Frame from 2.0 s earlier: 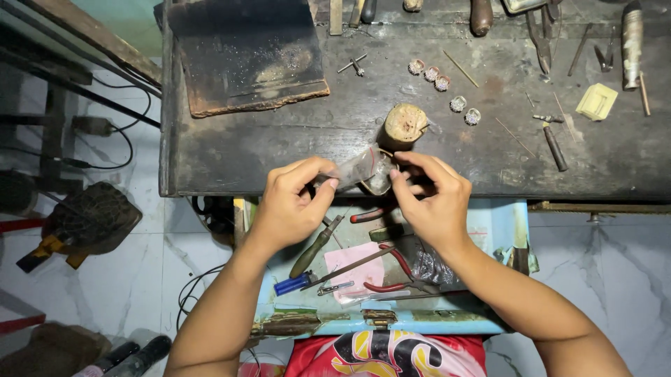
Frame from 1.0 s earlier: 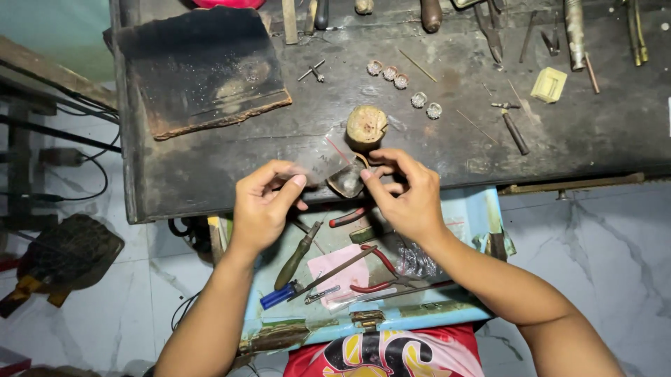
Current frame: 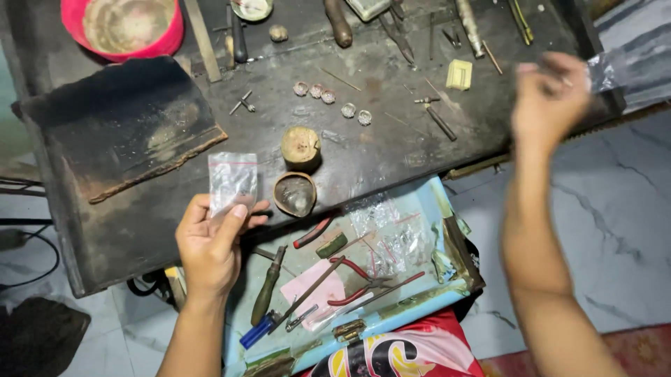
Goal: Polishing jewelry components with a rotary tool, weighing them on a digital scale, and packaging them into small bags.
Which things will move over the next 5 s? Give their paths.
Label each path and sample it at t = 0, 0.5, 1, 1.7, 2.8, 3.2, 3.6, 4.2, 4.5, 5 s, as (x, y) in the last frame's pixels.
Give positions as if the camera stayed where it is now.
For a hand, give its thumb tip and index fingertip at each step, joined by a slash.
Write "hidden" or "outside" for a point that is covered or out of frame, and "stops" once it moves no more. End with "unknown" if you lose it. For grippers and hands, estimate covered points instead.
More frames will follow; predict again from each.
small clear zip bag with red seal line: (233, 183) (238, 197) (251, 198) (280, 209) (278, 213) (286, 211) (288, 210) (279, 215) (267, 216) (258, 214)
clear zip bag of white powder: (600, 73) hidden hidden (313, 217) (265, 223) (260, 218) (262, 214) (264, 212) (264, 199) (253, 196)
left hand: (242, 209)/(231, 207) (239, 215)/(236, 203) (237, 211)/(247, 205) (270, 230)/(272, 221) (270, 215)/(277, 193) (277, 217)/(284, 197) (280, 218)/(282, 193) (286, 211)/(284, 199) (271, 202)/(274, 202) (256, 201)/(264, 202)

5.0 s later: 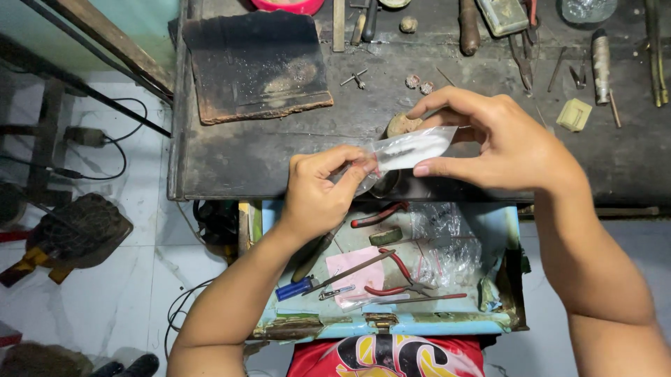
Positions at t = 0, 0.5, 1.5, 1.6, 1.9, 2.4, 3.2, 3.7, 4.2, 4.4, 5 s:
small clear zip bag with red seal line: (365, 176) (370, 180) (371, 183) (370, 183) (371, 181) (370, 181) (365, 182) (356, 173) (344, 155) (342, 155) (379, 170)
clear zip bag of white powder: (413, 149) (416, 155) (413, 161) (412, 160) (412, 161) (410, 157) (411, 154) (422, 155) (430, 155) (437, 149) (449, 146)
left hand: (369, 163)/(374, 167) (376, 168)/(376, 172) (375, 167)/(379, 175) (376, 167)/(378, 174) (376, 169)/(378, 175) (374, 167)/(373, 173) (374, 166)/(374, 169) (362, 156)/(362, 148) (347, 144)/(346, 132) (344, 144)/(343, 132) (385, 153)/(384, 134)
right hand: (421, 178)/(413, 119) (406, 182)/(399, 133) (390, 181)/(389, 164) (391, 177)/(379, 140) (390, 176)/(392, 163) (390, 173)/(387, 163) (388, 171)/(389, 156) (396, 157)/(403, 149) (435, 139)/(428, 135) (433, 144)/(438, 145) (435, 144)/(456, 143)

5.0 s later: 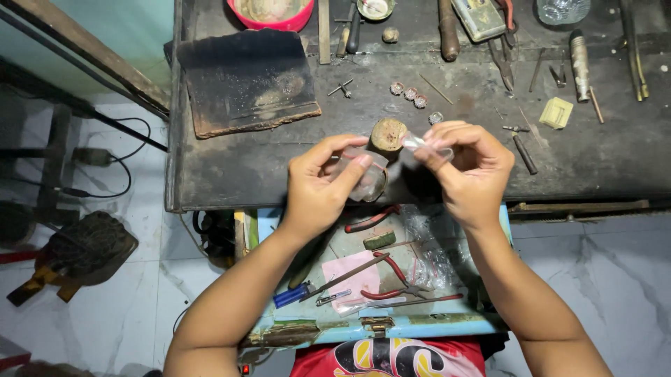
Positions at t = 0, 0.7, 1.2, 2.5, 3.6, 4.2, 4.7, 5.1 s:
small clear zip bag with red seal line: (363, 174) (384, 177) (389, 187) (371, 187) (377, 195) (348, 171) (346, 161) (355, 163)
clear zip bag of white powder: (428, 149) (439, 144) (441, 171) (446, 172) (416, 172) (526, 151) outside (661, 108)
left hand: (368, 158)/(365, 140) (390, 153)/(391, 147) (400, 167)/(404, 165) (377, 167)/(379, 168) (389, 178)/(390, 177) (357, 154)/(352, 131) (347, 145)/(337, 119) (348, 142)/(345, 123)
right hand: (414, 147)/(434, 145) (431, 146)/(438, 140) (407, 166)/(410, 163) (417, 175)/(418, 168) (398, 176)/(400, 176) (553, 128)/(556, 132) outside (481, 143)/(478, 137)

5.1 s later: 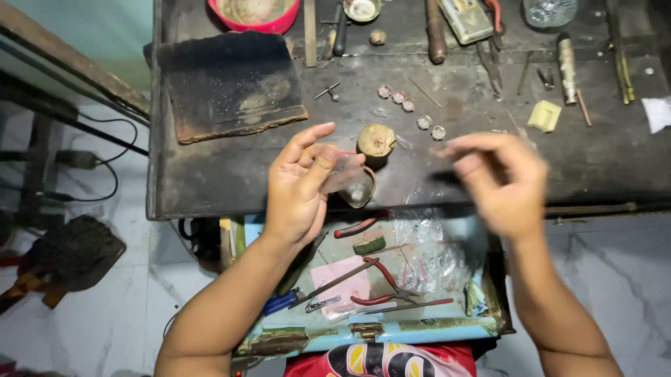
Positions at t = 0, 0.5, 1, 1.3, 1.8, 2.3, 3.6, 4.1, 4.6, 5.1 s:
small clear zip bag with red seal line: (341, 171) (376, 155) (410, 147) (415, 146) (404, 157) (399, 168) (403, 163) (403, 167) (405, 167) (410, 161)
left hand: (332, 150)/(330, 129) (362, 179)/(352, 147) (370, 183)/(339, 192) (385, 194)/(358, 187) (372, 180)/(370, 177) (381, 187)/(383, 181) (372, 190)/(377, 172) (376, 187)/(376, 180) (379, 190)/(355, 187) (374, 179)/(357, 141)
right hand: (468, 149)/(465, 143) (384, 176)/(385, 170) (401, 164)/(444, 128) (408, 161)/(455, 131) (402, 165)/(449, 132) (395, 170)/(443, 134) (406, 166)/(452, 132) (406, 165)/(453, 130) stops

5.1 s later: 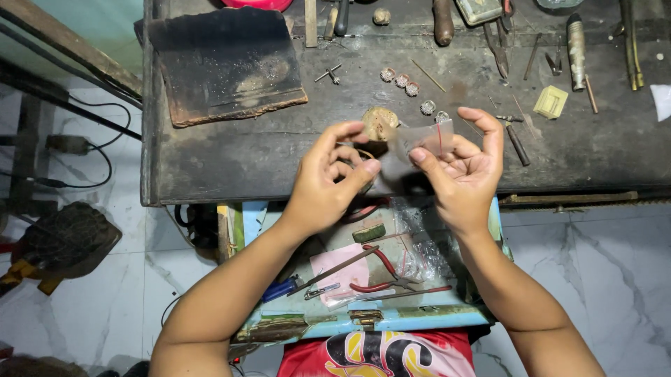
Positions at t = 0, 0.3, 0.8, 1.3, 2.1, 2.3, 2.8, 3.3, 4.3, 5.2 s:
small clear zip bag with red seal line: (415, 148) (404, 153) (383, 158) (341, 165) (350, 169) (350, 171) (348, 167) stops
left hand: (378, 166)/(362, 126) (374, 161)/(375, 156) (354, 156)/(356, 144) (311, 164)/(316, 154) (321, 160)/(332, 159) (327, 160)/(336, 158) (331, 158)/(332, 148) (324, 155)/(331, 144) (334, 159)/(334, 158) (338, 164)/(334, 152)
right hand: (415, 151)/(464, 113) (409, 152)/(453, 112) (390, 160)/(421, 116) (364, 172)/(371, 134) (365, 179)/(364, 170) (365, 180)/(366, 171) (366, 176)/(367, 174) (368, 176)/(369, 164) (370, 176)/(370, 169) (371, 174)/(371, 171)

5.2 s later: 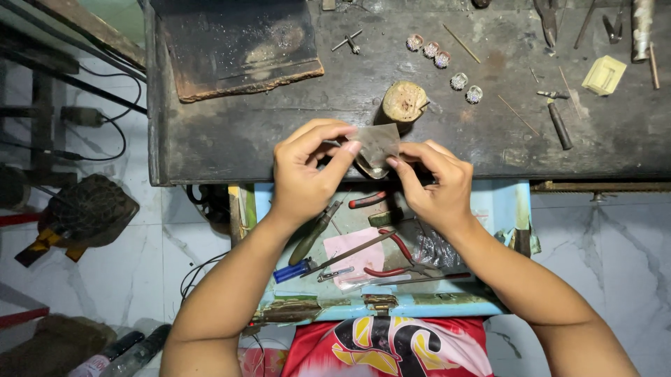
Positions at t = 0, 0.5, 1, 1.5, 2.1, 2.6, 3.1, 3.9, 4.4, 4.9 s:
left hand: (358, 145)/(354, 132) (365, 150)/(361, 147) (369, 148)/(363, 147) (362, 143)/(364, 144) (348, 138)/(352, 132) (354, 136)/(359, 134) (364, 146)/(365, 145) (369, 146)/(362, 137) (362, 144)/(363, 142) (367, 146)/(367, 148)

